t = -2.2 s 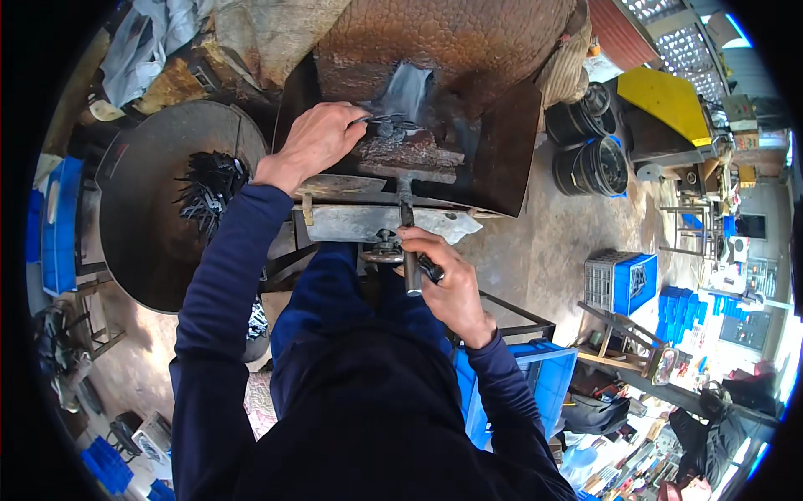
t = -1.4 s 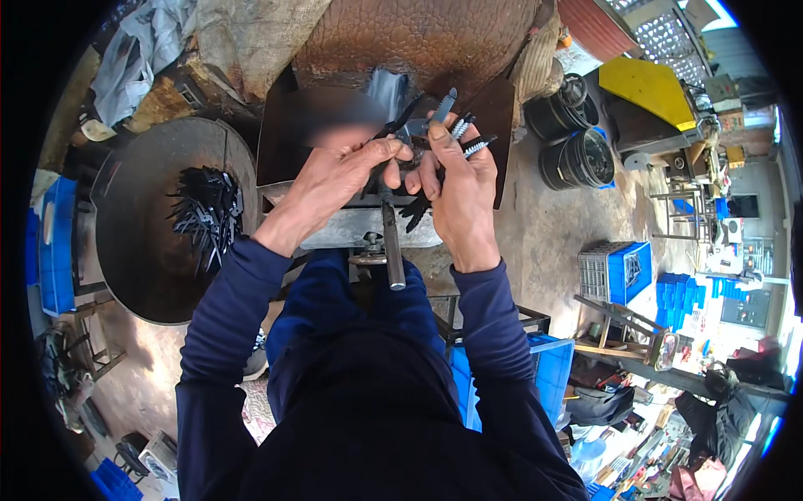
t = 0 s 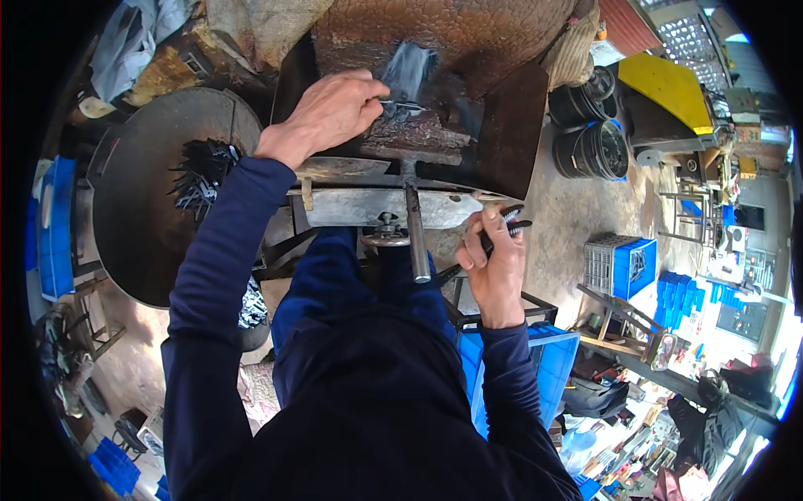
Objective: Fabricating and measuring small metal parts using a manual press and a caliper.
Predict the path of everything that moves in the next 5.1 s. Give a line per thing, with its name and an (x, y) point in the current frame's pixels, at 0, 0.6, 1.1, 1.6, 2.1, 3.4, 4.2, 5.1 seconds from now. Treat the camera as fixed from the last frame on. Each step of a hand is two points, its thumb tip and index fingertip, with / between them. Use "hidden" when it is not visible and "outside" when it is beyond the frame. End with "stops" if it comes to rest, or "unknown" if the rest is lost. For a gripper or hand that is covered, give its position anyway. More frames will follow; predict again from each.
hinged clamp jig with steel lever handle: (409, 175) (409, 169) (443, 84) (458, 47) (451, 47) (450, 49) (447, 54) (436, 51)
bunch of dark metal scissor blades: (497, 232) (454, 267) (533, 58) (525, 14) (515, 7) outside outside outside
dark metal scissor blade: (394, 103) (363, 31) stops
dark metal scissor blade: hidden hidden hidden hidden hidden (190, 183) (217, 232) (347, 100)
left hand: (368, 102)/(381, 91) (228, 215)/(232, 200) (212, 201)/(205, 203) (211, 184)/(207, 189) (199, 192)/(201, 197) (190, 188)/(207, 185) (215, 208)/(225, 224) (340, 113)/(327, 115)
right hand: (495, 216)/(485, 217) (435, 255)/(429, 233) (479, 29)/(507, 5) outside outside outside outside outside

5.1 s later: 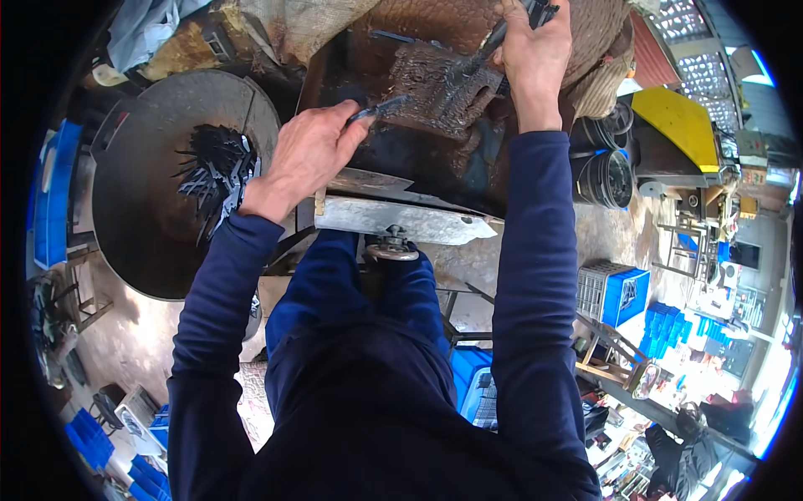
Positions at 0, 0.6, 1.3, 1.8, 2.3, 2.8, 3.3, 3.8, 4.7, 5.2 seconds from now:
bunch of dark metal scissor blades: (538, 18) (539, 19) (539, 18) (548, 20) (548, 20) (547, 26) (558, 26) (555, 24) (552, 22) (549, 19)
dark metal scissor blade: (374, 110) (375, 107) (377, 106) (383, 105) (385, 104) (359, 95) hidden hidden (215, 240) hidden
left hand: (365, 123)/(351, 123) (369, 120)/(354, 117) (373, 119)/(354, 119) (378, 119)/(361, 120) (380, 117)/(359, 120) (368, 112)/(356, 108) (211, 179)/(209, 186) (213, 173)/(208, 178) (171, 192)/(182, 185) (194, 198)/(204, 196)
right hand: (505, 3)/(533, 5) (511, 5)/(525, 22) outside (509, 1)/outside (510, 2)/outside stops

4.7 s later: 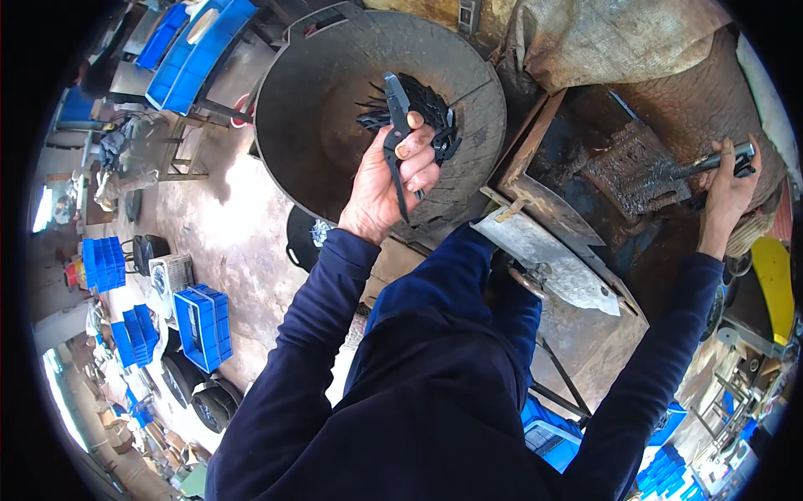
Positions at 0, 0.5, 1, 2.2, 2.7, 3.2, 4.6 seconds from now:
hinged clamp jig with steel lever handle: (678, 173) (677, 172) (672, 170) (625, 268) stops
bunch of dark metal scissor blades: (740, 168) (740, 164) (737, 161) (622, 343) (675, 279) (674, 273) (622, 329)
dark metal scissor blade: (624, 105) (624, 105) (624, 105) (624, 105) (624, 105) (640, 208) (604, 302)
dark metal scissor blade: (418, 190) hidden hidden (609, 177) (638, 165) (650, 167) (618, 193)
dark metal scissor blade: (395, 138) (377, 124) (582, 175) (611, 177) (644, 165) (656, 169) (608, 177)
left hand: (393, 119)/(412, 120) (391, 136)/(401, 140) (583, 192)/(584, 201) (613, 175)/(608, 169) (634, 181)/(627, 178) (642, 181)/(638, 196) (603, 181)/(608, 177)
right hand: (725, 138)/(743, 136) (723, 135)/(743, 134) (722, 136)/(742, 135) (600, 333)/(609, 315) (702, 253)/(696, 240) (690, 236)/(681, 229) (615, 307)/(615, 299)

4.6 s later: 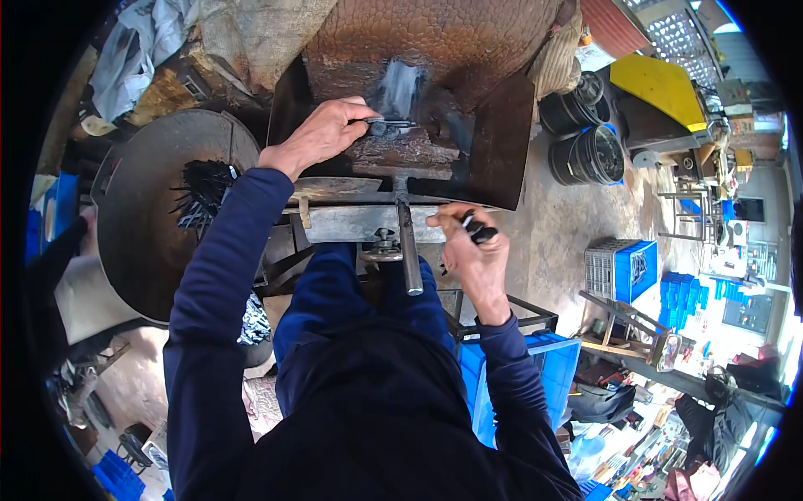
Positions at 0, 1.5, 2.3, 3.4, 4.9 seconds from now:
hinged clamp jig with steel lever handle: (400, 185) (406, 69) (421, 78) stops
bunch of dark metal scissor blades: (473, 234) (430, 31) (456, 89) (495, 275) (514, 455)
dark metal scissor blade: (389, 124) (354, 51) (354, 51) hidden hidden
dark metal scissor blade: (370, 119) (320, 118) (314, 100) (494, 256) hidden
left hand: (366, 126)/(373, 119) (305, 131)/(316, 120) (321, 116)/(330, 116) (516, 266)/(525, 258) (349, 84)/(359, 81)
right hand: (447, 221)/(444, 215) (421, 25)/(435, 19) (465, 32)/(466, 35) (472, 302)/(479, 275) (503, 448)/(504, 449)

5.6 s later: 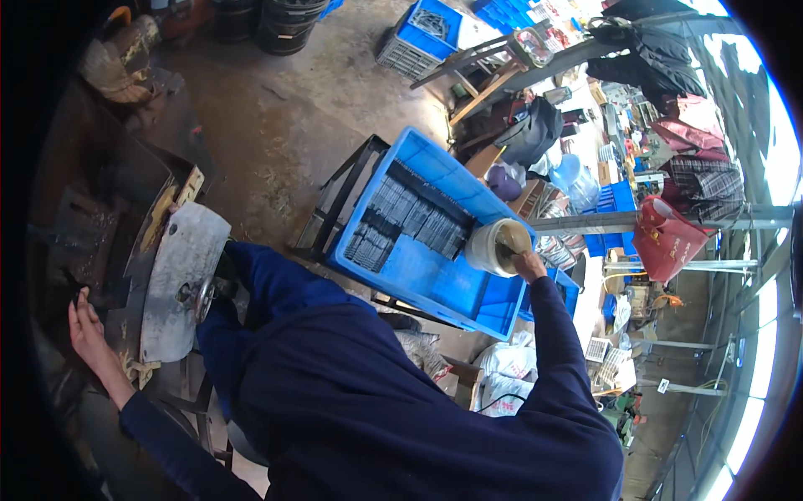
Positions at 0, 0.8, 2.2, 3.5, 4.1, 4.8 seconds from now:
bunch of dark metal scissor blades: (509, 249) (420, 239) (407, 263) hidden hidden hidden
right hand: (515, 254)/(516, 258) (423, 248)/(417, 260) (407, 252)/(406, 250) unknown

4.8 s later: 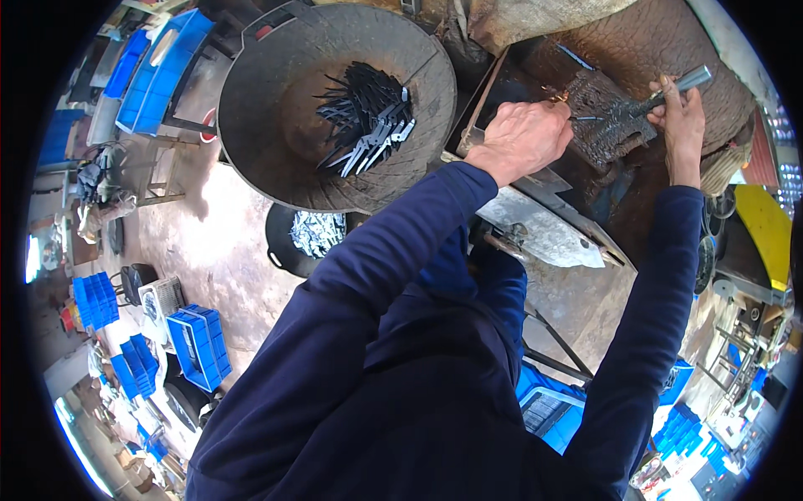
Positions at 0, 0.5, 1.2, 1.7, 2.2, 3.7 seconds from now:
hinged clamp jig with steel lever handle: (631, 110) (636, 112) (630, 109) (620, 156) (568, 201) (576, 202)
dark metal scissor blade: (575, 58) (575, 58) (575, 58) (575, 58) (575, 58) (597, 262)
dark metal scissor blade: (577, 119) (581, 121) (581, 119) (559, 78) (571, 122) (578, 132)
left hand: (565, 128)/(553, 122) (567, 130)/(555, 125) (568, 128)/(558, 124) (560, 93)/(558, 90) (558, 119)/(556, 115) (560, 128)/(570, 130)
right hand: (662, 76)/(664, 79) (662, 76)/(665, 82) (661, 74)/(664, 81) (623, 166)/(627, 158) (552, 260)/(561, 241) (624, 257)/(622, 239)

